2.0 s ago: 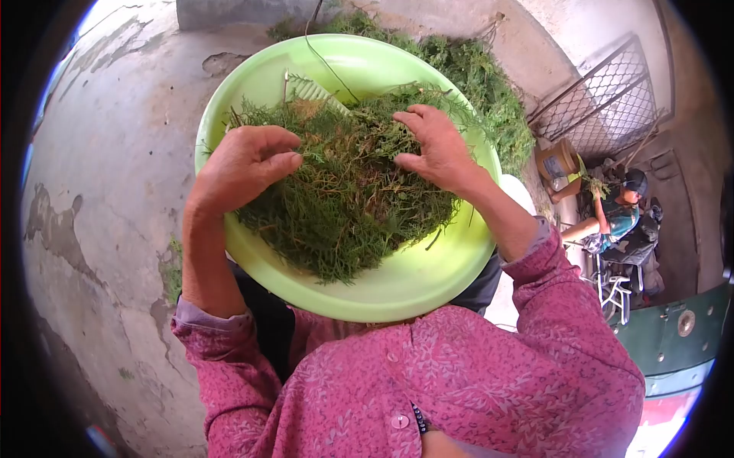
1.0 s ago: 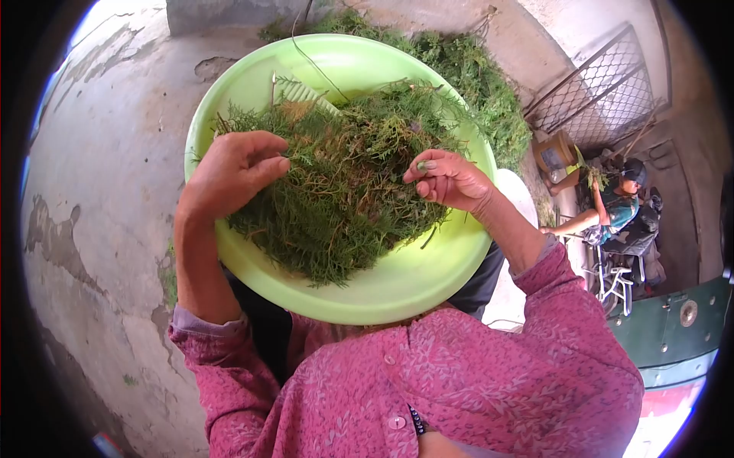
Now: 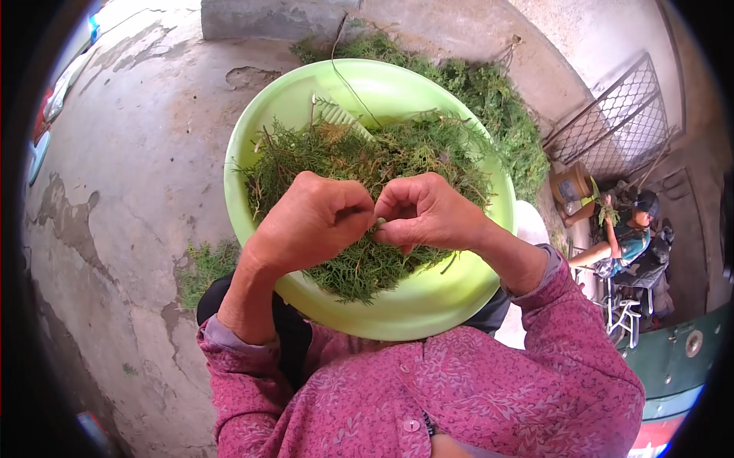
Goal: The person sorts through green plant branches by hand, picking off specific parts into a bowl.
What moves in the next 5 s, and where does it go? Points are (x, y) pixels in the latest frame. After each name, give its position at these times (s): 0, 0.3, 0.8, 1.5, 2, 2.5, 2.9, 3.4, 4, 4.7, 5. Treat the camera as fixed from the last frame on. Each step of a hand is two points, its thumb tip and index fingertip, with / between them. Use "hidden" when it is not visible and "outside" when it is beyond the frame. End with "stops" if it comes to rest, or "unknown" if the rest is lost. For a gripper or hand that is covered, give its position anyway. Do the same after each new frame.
left hand: (367, 222)/(364, 215) (366, 229)/(359, 227) (342, 228)/(336, 209) (339, 225)/(333, 207) (337, 224)/(332, 206) (334, 226)/(333, 204) (369, 230)/(375, 176) (347, 198)/(344, 181) (349, 208)/(346, 204) (349, 220)/(348, 192) (347, 220)/(347, 197)
right hand: (382, 234)/(384, 226) (381, 234)/(382, 223) (423, 186)/(422, 195) (433, 209)/(433, 201) (390, 168)/(396, 177) (399, 197)/(404, 188) (393, 200)/(393, 200) (369, 183)/(363, 187) (364, 198)/(366, 199) (394, 182)/(397, 177) (394, 186)/(395, 175)

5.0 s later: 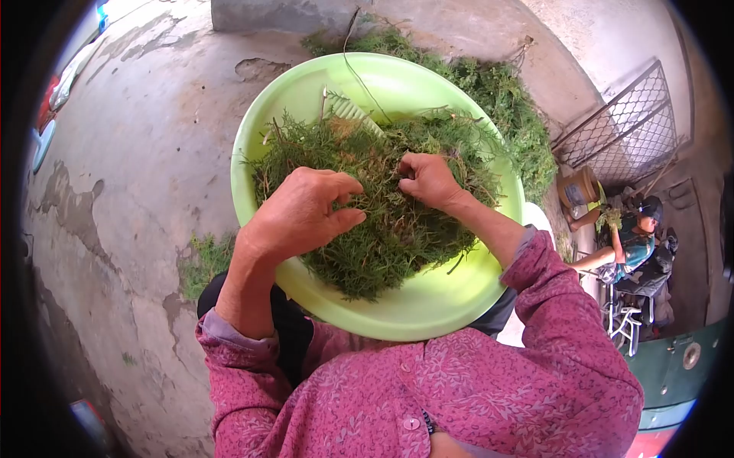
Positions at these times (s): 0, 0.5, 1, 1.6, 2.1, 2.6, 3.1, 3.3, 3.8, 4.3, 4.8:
left hand: (357, 218)/(357, 194) (368, 217)/(374, 181) (362, 208)/(359, 202) (357, 193)/(351, 197) (359, 243)/(355, 239) (368, 251)/(374, 228) (432, 200)/(431, 191) (425, 188)/(419, 182) (439, 185)/(439, 180) (539, 197)/(535, 195) (444, 208)/(448, 182)
right hand: (404, 183)/(405, 172) (407, 190)/(409, 188) (374, 188)/(376, 190) (369, 208)/(364, 207) (448, 202)/(440, 209) (562, 238)/(574, 232) (539, 193)/(526, 190) (527, 191)/(516, 195) (544, 193)/(534, 196) (539, 216)/(531, 205) (565, 186)/(564, 182)

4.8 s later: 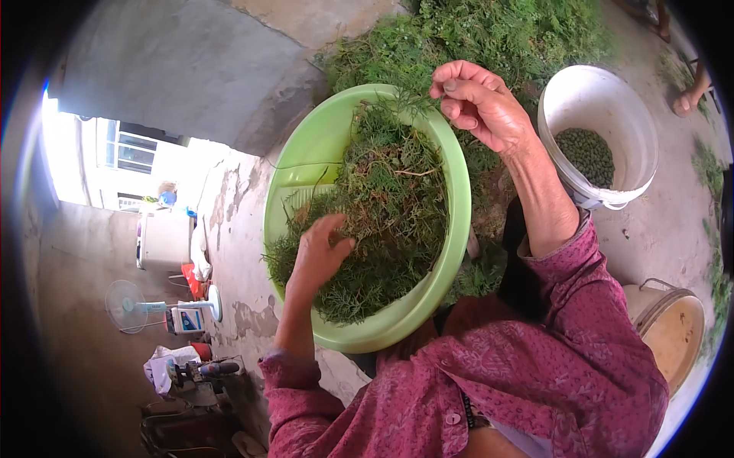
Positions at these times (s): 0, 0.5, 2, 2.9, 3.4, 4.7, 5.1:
flat green cypress sprig: hidden hidden hidden (335, 198) (337, 225) (319, 220) (309, 240)
left hand: (350, 239)/(344, 215) (364, 206)/(358, 181) (359, 228)/(361, 219) (300, 193)/(304, 193) (308, 221)/(305, 219) (326, 235)/(327, 236) (309, 254)/(311, 252)
right hand: (444, 84)/(437, 81) (445, 78)/(443, 90) (437, 85)/(436, 99) (427, 102)/(430, 114) (421, 112)/(423, 122) (432, 106)/(431, 116) (333, 181)/(342, 181)

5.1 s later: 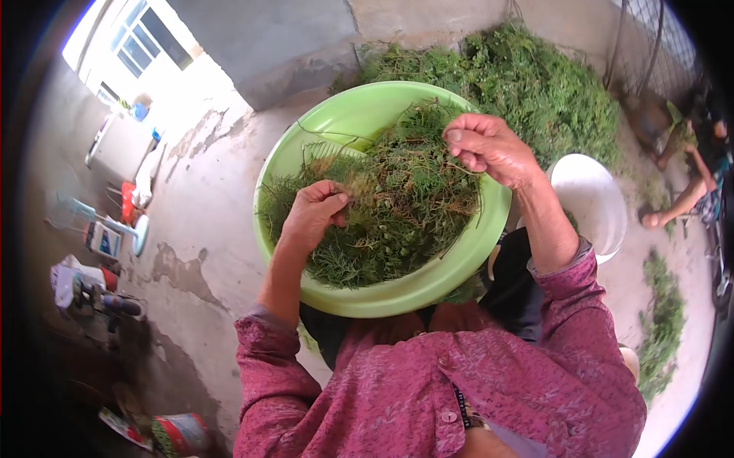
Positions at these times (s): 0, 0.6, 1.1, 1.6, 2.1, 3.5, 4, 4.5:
left hand: (345, 197)/(348, 195) (282, 202)/(280, 187) (296, 208)/(298, 197) (295, 205)/(297, 194) (294, 204)/(296, 194) (295, 213)/(296, 203) stops
right hand: (451, 134)/(452, 140) (390, 207)/(387, 200) (381, 199)/(382, 193) (371, 202)/(388, 201) (364, 181)/(367, 183) (304, 209)/(305, 211) (575, 132)/(582, 121) (385, 220)/(380, 207)

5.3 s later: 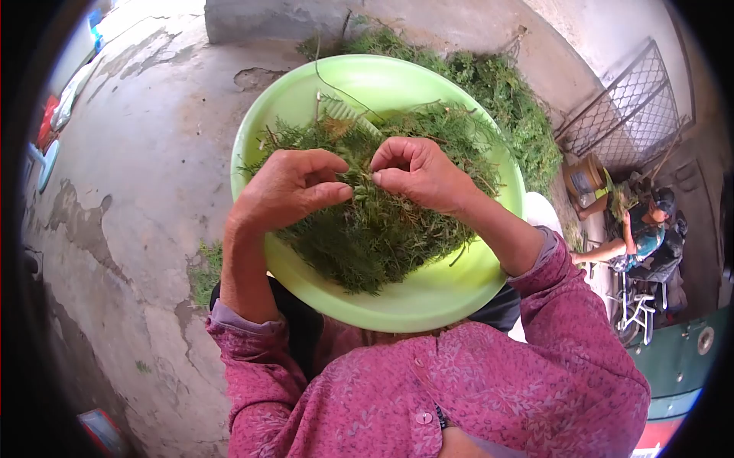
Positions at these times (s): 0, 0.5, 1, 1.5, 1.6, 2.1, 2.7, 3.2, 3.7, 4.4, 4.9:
cypress sprig with green cones: (365, 190) (331, 177) (324, 171) (320, 180) (320, 179) (327, 188) (319, 191) (313, 191) (301, 188) (285, 185) (372, 225)
left hand: (344, 193)/(339, 175) (325, 174)/(324, 167) (308, 153)/(310, 155) (293, 150)/(298, 150) (296, 149)/(301, 148) (310, 155)/(314, 156) (311, 159)/(314, 167) (310, 153)/(312, 168) (285, 137)/(291, 154) (268, 131)/(276, 150) (333, 177)/(328, 193)
right hand: (378, 181)/(378, 179) (338, 164)/(339, 165) (381, 168)/(372, 168) (345, 159)/(327, 154) (344, 154)/(326, 150) (352, 164)/(342, 168) (364, 195)/(352, 204) (375, 188)/(362, 204) (378, 185)/(362, 176) (382, 236)/(364, 240) (410, 236)/(390, 229)

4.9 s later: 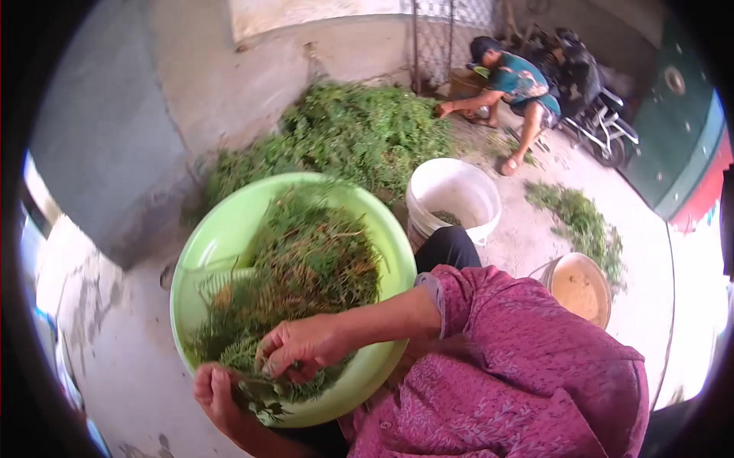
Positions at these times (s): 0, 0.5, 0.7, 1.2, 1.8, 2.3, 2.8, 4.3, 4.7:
cypress sprig with green cones: (255, 378) (326, 353) (343, 342) (358, 341) (378, 324) (356, 334) (330, 343) (340, 320) (341, 320)
left hand: (217, 370)/(226, 377) (291, 352)/(307, 366) (308, 342)/(318, 350) (343, 346)/(332, 341) (367, 332)/(367, 352) (346, 345)/(350, 361) (321, 361)/(320, 362) (319, 338)/(319, 334) (337, 340)/(337, 338)
right hand: (268, 374)/(262, 373) (339, 356)/(337, 355) (359, 336)/(358, 338) (378, 339)/(383, 341) (419, 208)/(416, 221) (469, 187)/(475, 180) (473, 172)/(462, 174) (361, 307)/(348, 297) (358, 308)/(348, 299)

